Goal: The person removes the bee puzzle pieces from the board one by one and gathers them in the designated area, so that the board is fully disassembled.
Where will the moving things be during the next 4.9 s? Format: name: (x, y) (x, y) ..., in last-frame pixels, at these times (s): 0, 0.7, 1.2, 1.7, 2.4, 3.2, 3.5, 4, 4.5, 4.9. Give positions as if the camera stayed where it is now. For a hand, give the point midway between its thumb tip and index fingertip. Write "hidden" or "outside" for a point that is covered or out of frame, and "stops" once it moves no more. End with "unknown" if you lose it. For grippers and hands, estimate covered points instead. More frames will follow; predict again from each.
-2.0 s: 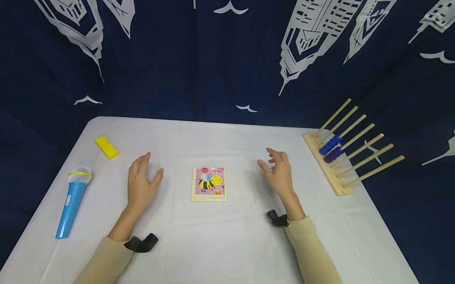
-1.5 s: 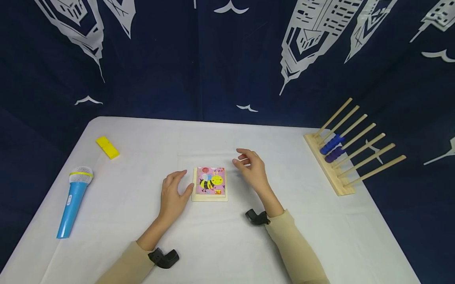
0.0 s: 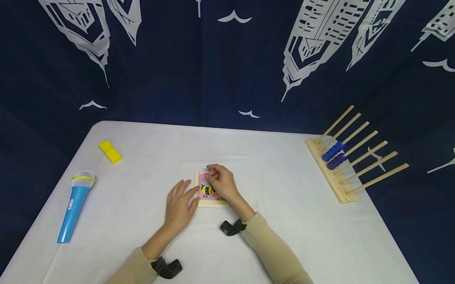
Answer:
pink corner puzzle piece with red flower: (203, 177) (204, 176) (204, 176) (203, 174) (246, 151) (245, 159) stops
right hand: (211, 172) (210, 177) (210, 176) (211, 172) (253, 150) (254, 157) (258, 155) (260, 154) (238, 160) (225, 166)

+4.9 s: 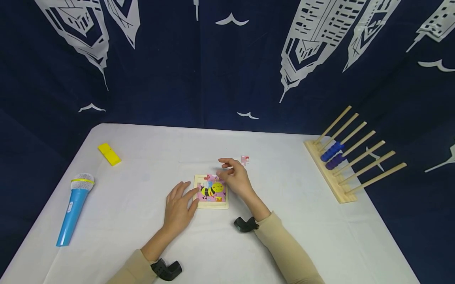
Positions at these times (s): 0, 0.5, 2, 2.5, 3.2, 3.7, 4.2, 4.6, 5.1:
pink edge puzzle piece with red marking: (211, 178) (211, 178) (212, 178) (212, 178) (231, 162) (256, 154) (256, 159) stops
right hand: (224, 167) (220, 172) (218, 179) (220, 178) (239, 160) (265, 153) (265, 156) stops

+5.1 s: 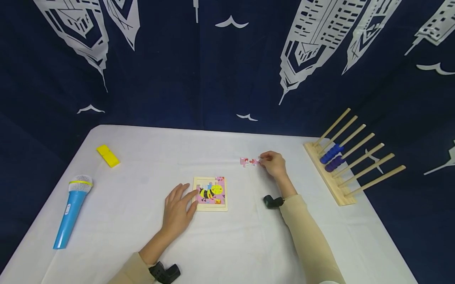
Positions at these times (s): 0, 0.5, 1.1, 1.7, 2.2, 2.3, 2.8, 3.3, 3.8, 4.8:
pink corner puzzle piece with bee antennae: (220, 181) (220, 181) (220, 181) (220, 181) (221, 180) (221, 180) (221, 180) (221, 181) (220, 181) (268, 159)
right hand: (266, 158) (259, 161) (231, 168) (225, 175) (225, 177) (225, 178) (225, 179) (225, 180) (225, 179) (274, 156)

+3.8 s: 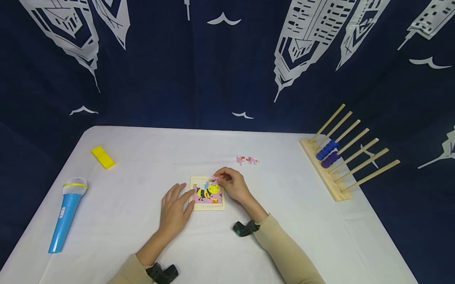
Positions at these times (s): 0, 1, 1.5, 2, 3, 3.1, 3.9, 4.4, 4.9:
pink corner puzzle piece with bee antennae: (216, 180) (264, 156) (263, 161) stops
right hand: (222, 178) (270, 154) (270, 158) (272, 158) (221, 171) (215, 173) (204, 184) stops

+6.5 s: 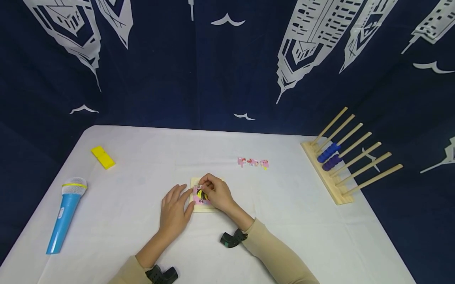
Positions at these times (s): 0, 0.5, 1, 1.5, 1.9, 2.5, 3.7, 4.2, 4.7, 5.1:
pink puzzle piece with bee tail: (200, 189) (203, 185) (233, 165) (244, 166) (243, 171) stops
right hand: (206, 186) (210, 180) (241, 160) (252, 162) (250, 167) (252, 166) (215, 182) (213, 187) stops

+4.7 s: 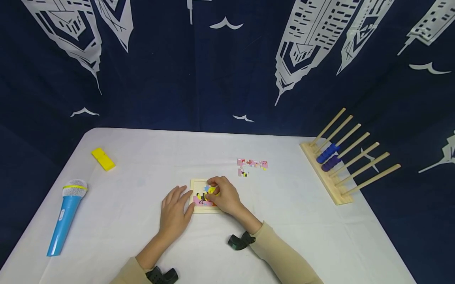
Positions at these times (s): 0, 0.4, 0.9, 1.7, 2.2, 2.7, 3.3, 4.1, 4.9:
puzzle piece with blue bee wing: (208, 191) (208, 191) (208, 190) (206, 190) (227, 180) (257, 168) (256, 172) stops
right hand: (212, 190) (211, 190) (211, 189) (210, 187) (232, 177) (263, 166) (261, 171) (260, 170) (233, 180)

